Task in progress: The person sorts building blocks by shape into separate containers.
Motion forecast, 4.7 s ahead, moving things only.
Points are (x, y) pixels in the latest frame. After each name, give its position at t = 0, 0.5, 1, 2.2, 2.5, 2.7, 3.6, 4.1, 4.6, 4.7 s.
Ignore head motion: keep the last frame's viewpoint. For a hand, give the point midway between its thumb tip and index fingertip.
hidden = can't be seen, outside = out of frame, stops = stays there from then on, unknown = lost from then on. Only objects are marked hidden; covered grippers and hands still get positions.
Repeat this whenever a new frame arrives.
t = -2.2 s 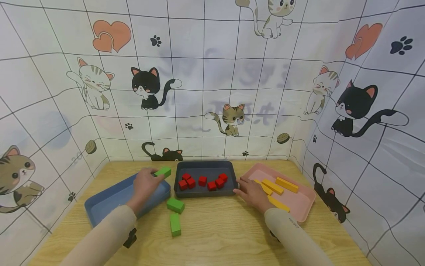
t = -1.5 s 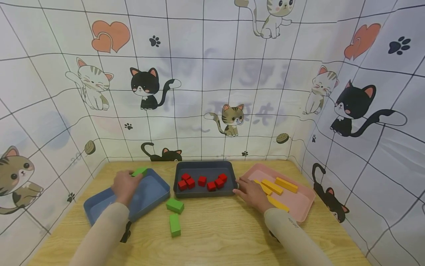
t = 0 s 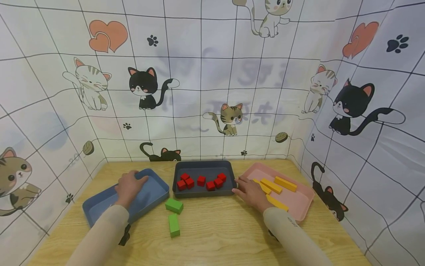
left hand: (144, 175) (149, 176) (157, 177) (173, 193) (174, 199) (175, 203) (174, 216) (179, 222) stops

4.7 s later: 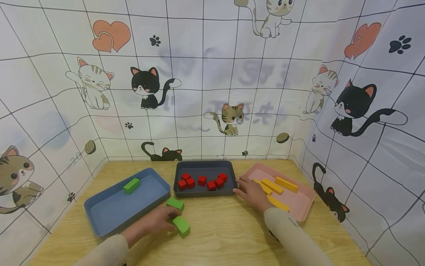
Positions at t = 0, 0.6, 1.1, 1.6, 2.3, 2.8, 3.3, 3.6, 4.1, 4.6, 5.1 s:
green rectangular block: (181, 225) (183, 222) (175, 197) (159, 178) (139, 175) (139, 179) (141, 187) stops
left hand: (181, 224) (183, 223) (175, 199) (159, 180) (140, 177) (139, 181) (138, 181) (141, 178) (149, 176) (155, 178) (161, 180)

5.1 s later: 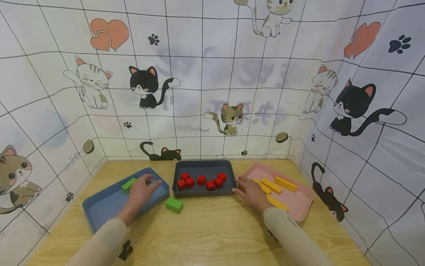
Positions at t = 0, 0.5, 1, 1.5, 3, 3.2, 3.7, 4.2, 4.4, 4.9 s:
green rectangular block: (174, 205) (174, 205) (174, 205) (174, 205) (180, 206) (179, 204) (173, 189) (158, 177) (151, 176) (144, 180)
left hand: (160, 180) (170, 185) (175, 197) (176, 200) (182, 209) (181, 206) (175, 191) (160, 179) (153, 177) (145, 181)

